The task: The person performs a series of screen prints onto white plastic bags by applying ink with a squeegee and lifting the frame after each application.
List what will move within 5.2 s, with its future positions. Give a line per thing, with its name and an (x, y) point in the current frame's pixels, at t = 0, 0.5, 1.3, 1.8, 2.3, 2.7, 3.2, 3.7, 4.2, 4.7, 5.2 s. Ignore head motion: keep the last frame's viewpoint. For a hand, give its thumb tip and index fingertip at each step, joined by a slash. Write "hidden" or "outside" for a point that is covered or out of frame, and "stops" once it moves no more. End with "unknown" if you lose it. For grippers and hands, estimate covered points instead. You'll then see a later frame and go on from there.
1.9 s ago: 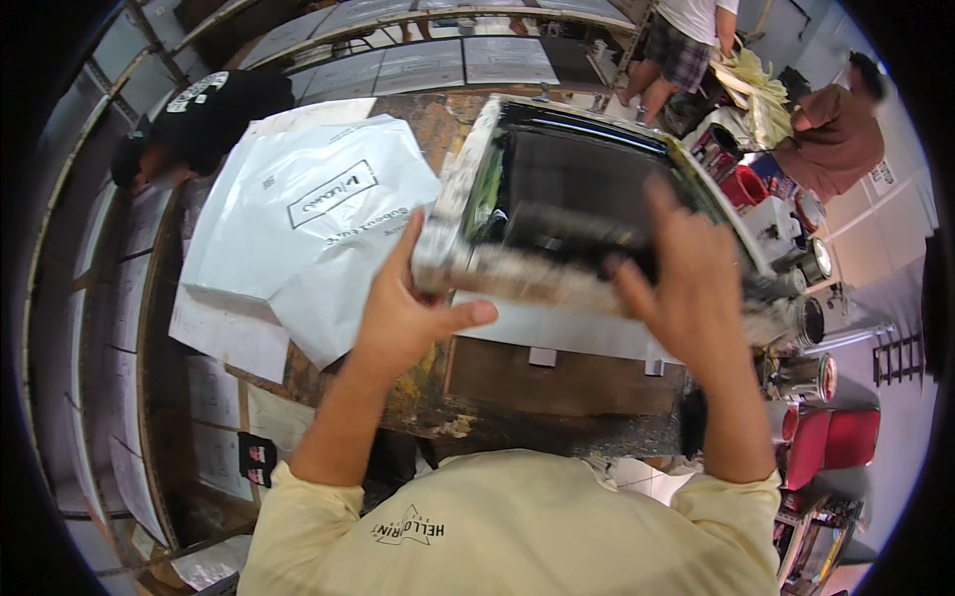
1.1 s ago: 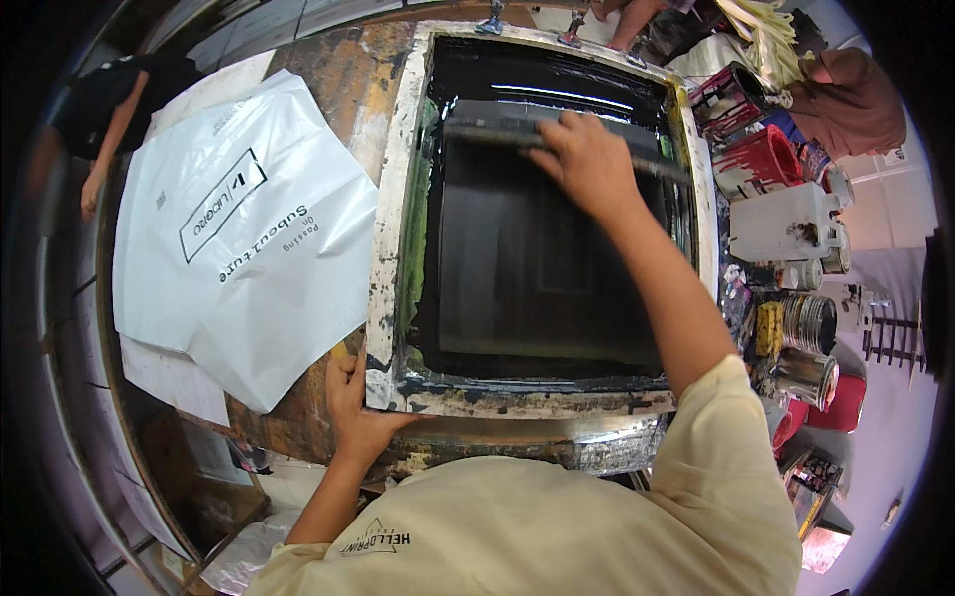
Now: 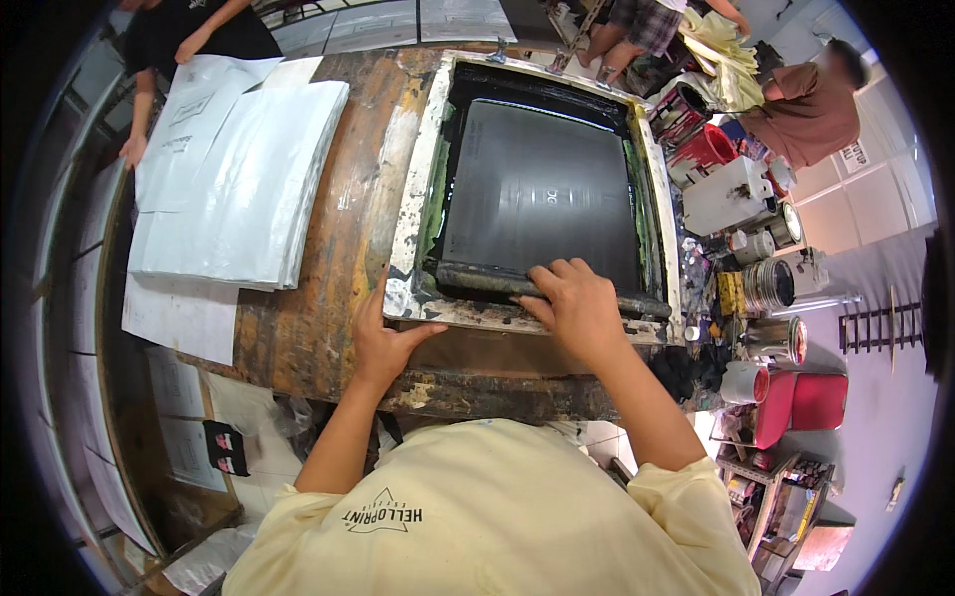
wooden screen printing frame: (540, 194) (534, 194) (529, 196) (552, 187) (571, 112) (584, 52) (584, 66) (558, 82) (557, 173) (535, 198) (538, 197)
black squeegee: (555, 291) (543, 255) (556, 131) (570, 283) (653, 84) (655, 62) (656, 38) (653, 65) (585, 246) (544, 248) (555, 102)
white plastic bag: (519, 275) (519, 275) (519, 275) (519, 275) (519, 275) (557, 191) (501, 206) (319, 194) (276, 173) stops
left hand: (442, 330)/(389, 268) (424, 348)/(393, 296) (434, 352)/(381, 284) (431, 300)/(385, 248) (481, 338)/(429, 276) (486, 293)/(450, 250) (307, 217)/(307, 196) (177, 191)/(183, 164) (432, 291)/(393, 214) (426, 350)/(387, 289) (435, 358)/(378, 288)
right hand: (527, 305)/(537, 282) (525, 277)/(528, 246) (523, 133)/(542, 125) (537, 286)/(562, 266) (619, 62)/(645, 59) outside/(666, 31) (632, 24)/(654, 24) (629, 52)/(664, 50) (560, 246)/(578, 197) (523, 266)/(526, 234) (521, 102)/(539, 99)

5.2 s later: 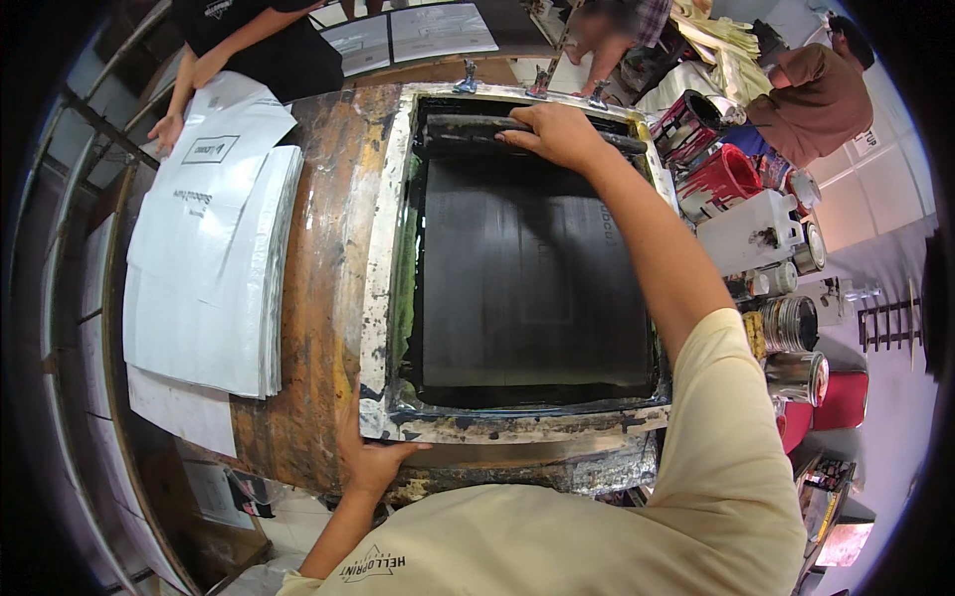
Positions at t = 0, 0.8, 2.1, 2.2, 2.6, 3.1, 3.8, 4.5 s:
wooden screen printing frame: (530, 256) (554, 277) (555, 183) (531, 188) (509, 209) (559, 239) (543, 278) (524, 259)
black squeegee: (540, 134) (568, 396) (682, 81) (679, 94) (667, 184) (660, 226) (559, 382) (534, 181)
white plastic bag: hidden hidden (501, 291) (450, 303) (311, 288) (232, 301) stops
left hand: (430, 445)/(364, 378) (408, 405)/(358, 361) (310, 333)/(296, 303) (253, 313)/(241, 284) (163, 254)/(165, 217) (305, 259)/(281, 194) (423, 406)/(374, 355) (428, 446)/(368, 375)
right hand: (499, 141)/(522, 132) (522, 400)/(544, 377) (730, 112)/(723, 66) (730, 124)/(721, 71) (703, 215)/(721, 155) (658, 262)/(694, 184) (523, 395)/(540, 373) (509, 198)/(521, 179)

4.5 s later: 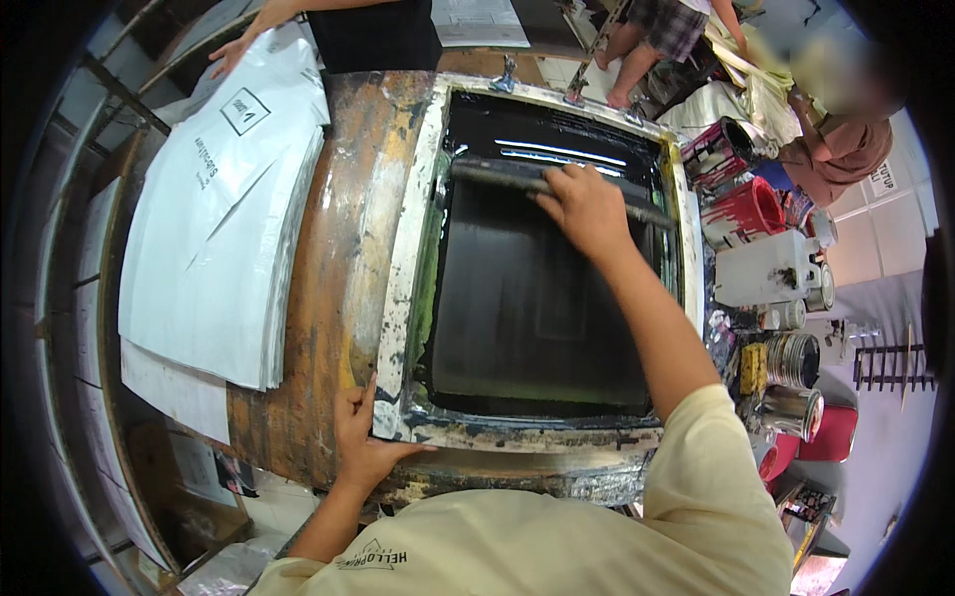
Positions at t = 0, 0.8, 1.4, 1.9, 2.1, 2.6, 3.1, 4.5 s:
wooden screen printing frame: (545, 268) (559, 267) (629, 354) (618, 221) (611, 224) (573, 242) (568, 298) (544, 279)
black squeegee: (564, 191) (567, 370) (720, 325) (773, 150) (748, 148) (755, 205) (593, 399) (569, 278)
white plastic bag: (570, 403) (570, 403) (570, 403) (579, 324) (555, 323) (308, 264) (222, 300) (222, 300)
left hand: (430, 448)/(375, 372) (429, 416)/(373, 357) (473, 417)/(410, 355) (483, 358)/(459, 314) (379, 348)/(363, 307) (160, 251)/(158, 211) (436, 425)/(362, 335) (435, 431)/(376, 368)
right hand: (537, 205)/(551, 187) (532, 374)/(557, 356) (696, 336)/(732, 295) (814, 206)/(809, 149) (825, 199)/(822, 130) (791, 249)/(810, 188) (574, 413)/(601, 358) (541, 285)/(562, 269)

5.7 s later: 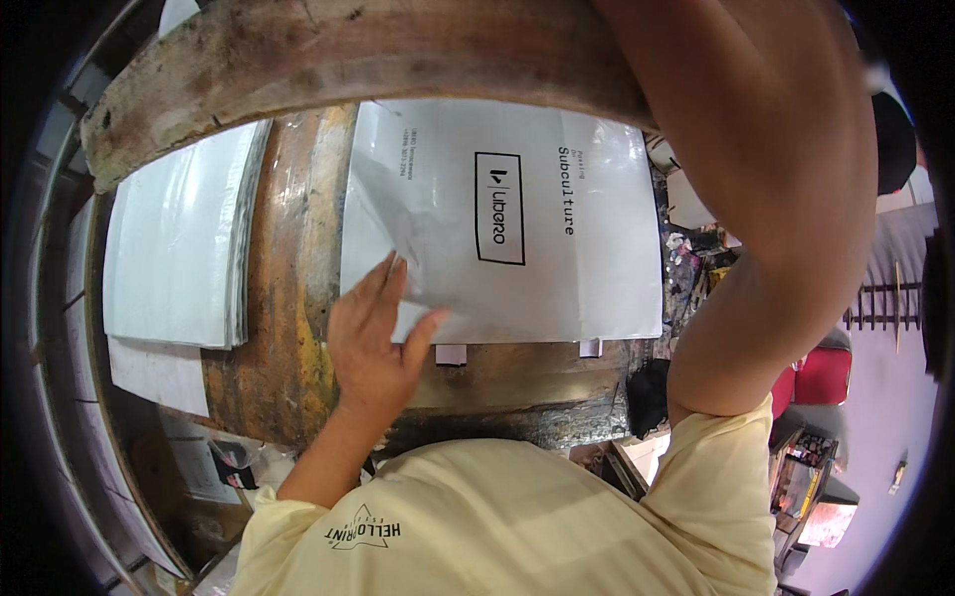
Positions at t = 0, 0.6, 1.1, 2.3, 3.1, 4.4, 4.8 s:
wooden screen printing frame: (477, 45) (408, 104) (461, 115) (495, 217) (504, 210) (411, 58) (418, 83)
black squeegee: hidden (557, 4) (603, 60) (501, 87) (520, 331) outside outside
white plastic bag: (504, 216) (373, 247) (241, 214) (221, 209) stops
white plastic bag: hidden (561, 314) (561, 314) hidden hidden (496, 209) (390, 237)
left hand: (433, 318)/(392, 269) (167, 241)/(170, 228) (154, 204)/(123, 162) (384, 398)/(331, 342) (367, 354)/(313, 312) (389, 283)/(382, 238) (202, 262)/(197, 232)
right hand: outside (579, 16)/outside (540, 73)/(619, 31) (465, 94)/(485, 85) (483, 345)/(508, 320) outside (616, 2)/outside

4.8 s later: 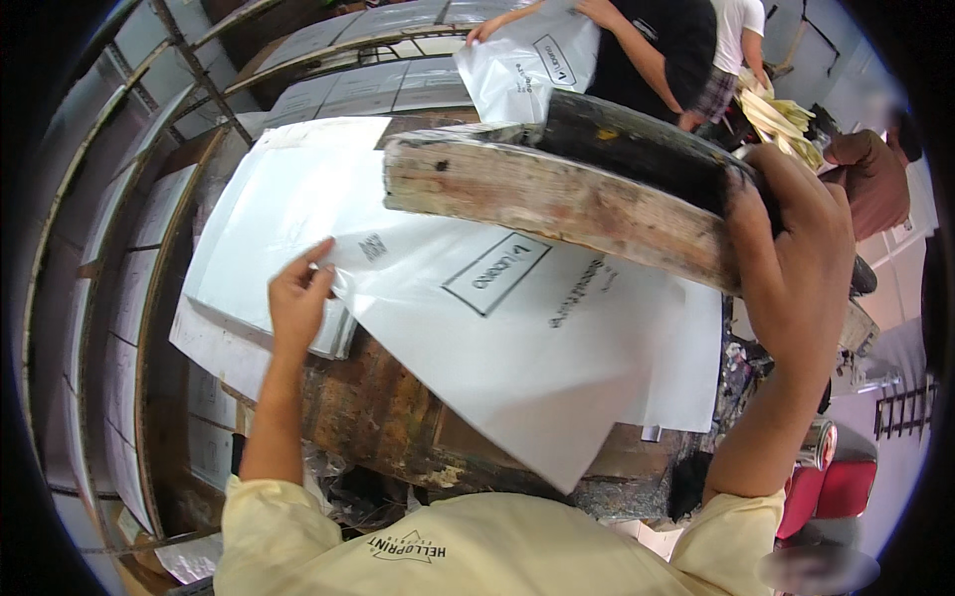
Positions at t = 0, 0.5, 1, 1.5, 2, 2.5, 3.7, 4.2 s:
wooden screen printing frame: (612, 206) (607, 226) (592, 294) (581, 299) (581, 300) (595, 304) (617, 197) (618, 228)
black squeegee: (716, 176) (711, 201) (593, 413) (602, 271) (618, 202) (591, 405) (703, 146) (700, 209)
white plastic bag: (500, 305) (356, 245) (347, 251) stops
white plastic bag: (679, 372) (679, 372) hidden hidden hidden hidden (598, 306) (393, 260)
left hand: (329, 272)/(329, 245) (249, 206)/(237, 172) (477, 421)/(444, 355) (468, 434)/(437, 381) (479, 436)/(433, 363) (478, 416)/(439, 356) (466, 325)/(457, 285) (258, 219)/(260, 186)
right hand: (737, 189)/(755, 169) (725, 218)/(752, 175) (571, 432)/(584, 401) (584, 283)/(590, 257) (592, 203)/(610, 197) (565, 411)/(588, 396) (741, 156)/(754, 140) (715, 224)/(740, 205)

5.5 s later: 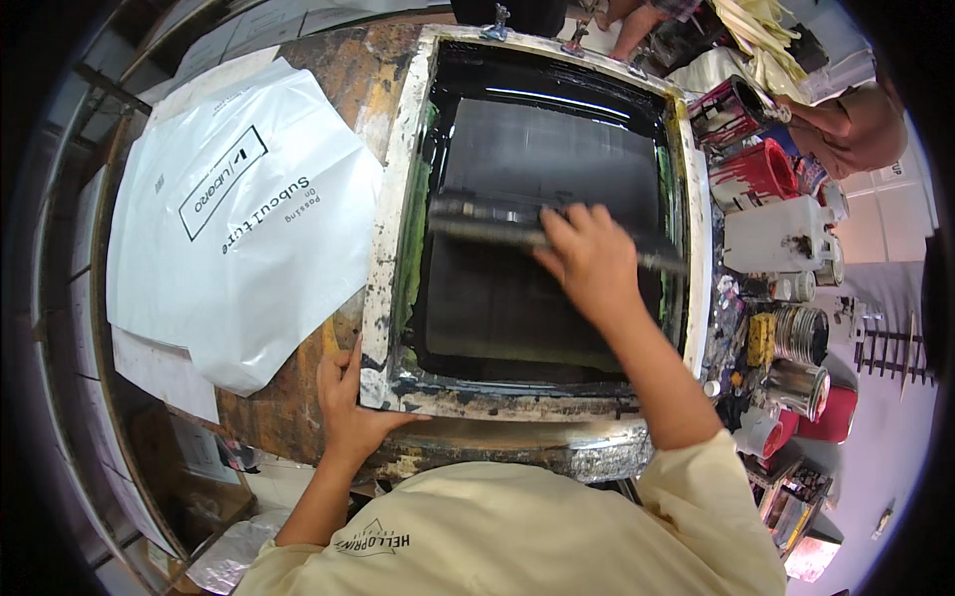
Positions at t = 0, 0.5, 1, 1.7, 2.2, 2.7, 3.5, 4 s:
wooden screen printing frame: (545, 223) (548, 217) (549, 225) (630, 285) (748, 184) (793, 225) (643, 71) (596, 57)
black squeegee: (560, 232) (587, 83) (567, 175) (715, 323) (863, 129) (867, 133) (838, 59) (795, 30)
white plastic bag: (563, 343) (563, 343) (563, 343) (563, 343) (546, 235) (543, 243) (375, 194) (171, 158)
left hand: (424, 412)/(370, 349) (437, 422)/(358, 340) (438, 406)/(360, 331) (304, 364)/(245, 244) (412, 109)/(411, 85) (416, 109)/(417, 84) (166, 88)/(172, 96) (51, 178)/(53, 186)
right hand: (543, 254)/(547, 214) (556, 89)/(576, 85) (543, 189)/(567, 174) (688, 332)/(734, 287) (893, 141)/(859, 85) (880, 129)/(865, 89) unknown

